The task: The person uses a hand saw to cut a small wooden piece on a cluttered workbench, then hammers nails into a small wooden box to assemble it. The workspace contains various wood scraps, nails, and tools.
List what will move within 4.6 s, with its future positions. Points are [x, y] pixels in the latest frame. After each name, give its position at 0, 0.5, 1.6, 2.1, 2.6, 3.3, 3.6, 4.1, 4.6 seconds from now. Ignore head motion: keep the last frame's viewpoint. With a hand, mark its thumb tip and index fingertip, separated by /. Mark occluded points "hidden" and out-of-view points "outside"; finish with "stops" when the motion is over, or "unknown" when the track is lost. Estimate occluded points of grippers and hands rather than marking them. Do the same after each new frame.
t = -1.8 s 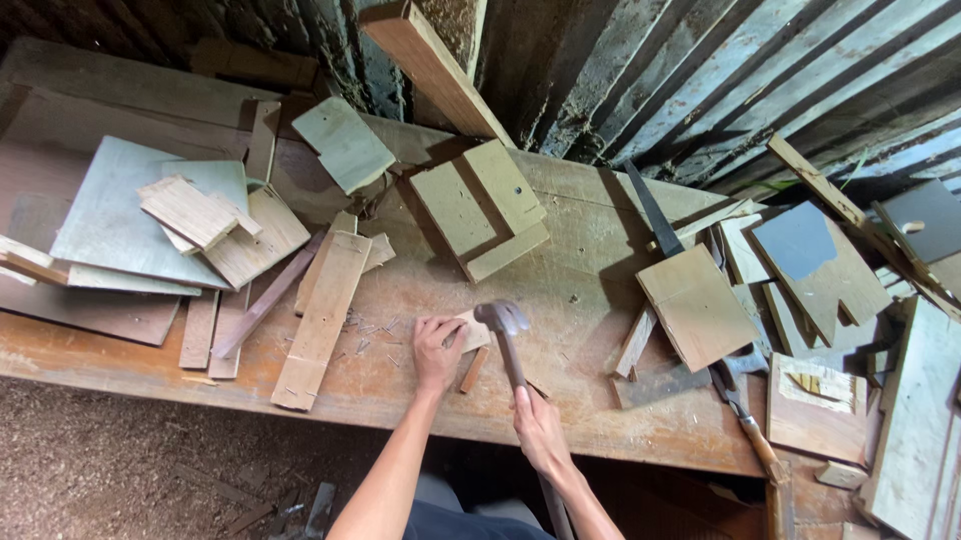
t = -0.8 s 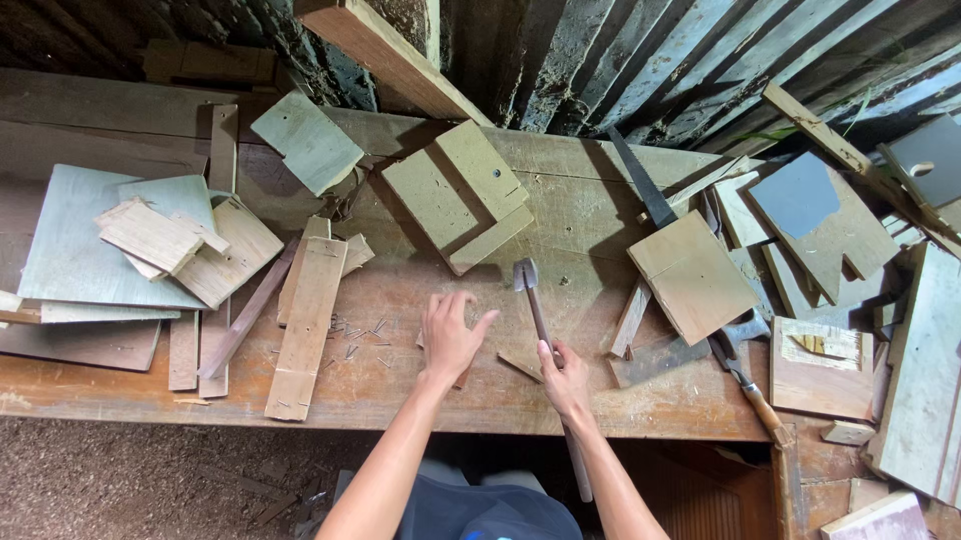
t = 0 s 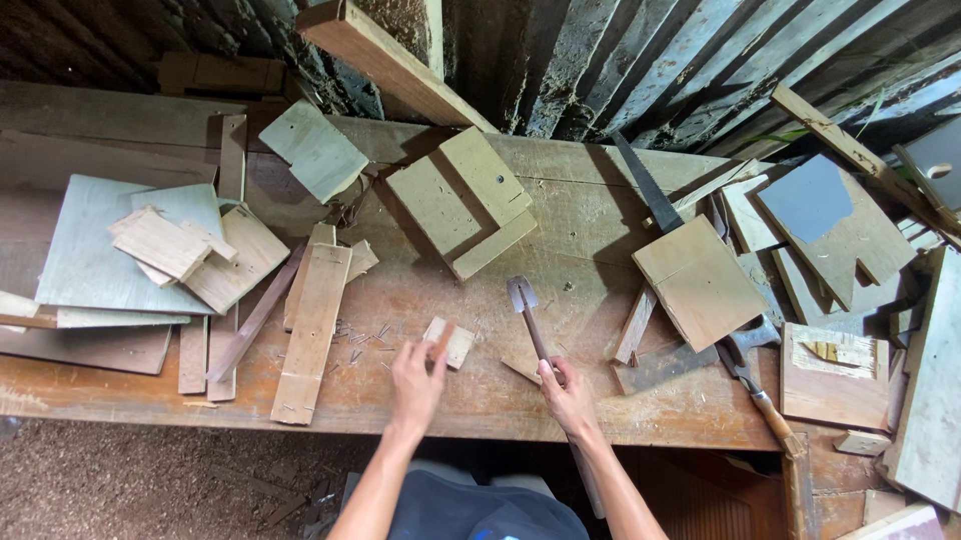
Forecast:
claw hammer: [542, 353] [535, 353] [607, 365] [505, 368] [475, 374] [465, 372] stops
short reddish-brown wood strip: [441, 341] [426, 335] [445, 331] [413, 337] [412, 336] [401, 346] stops
left hand: [446, 356]/[437, 348] [430, 349]/[406, 333] [525, 312]/[527, 305] [397, 335]/[395, 331] [397, 333]/[398, 328] [405, 336]/[403, 333] [404, 339]/[400, 334] [409, 345]/[403, 337] [410, 347]/[403, 341]
right hand: [541, 365]/[538, 376] [535, 366]/[532, 379] [608, 378]/[593, 387] [510, 377]/[501, 395] [484, 385]/[478, 405] [474, 389]/[473, 407] stops

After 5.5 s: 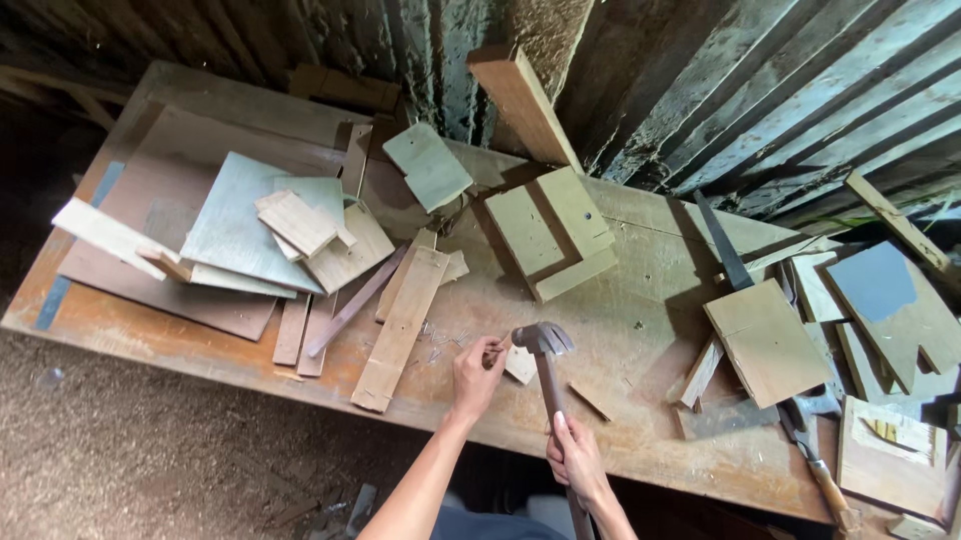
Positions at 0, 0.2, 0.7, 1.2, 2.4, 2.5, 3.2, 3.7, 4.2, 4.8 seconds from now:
right hand: [559, 410]/[547, 430] [552, 415]/[542, 435] [546, 413]/[540, 433] [547, 411]/[542, 433] [541, 411]/[541, 433] stops

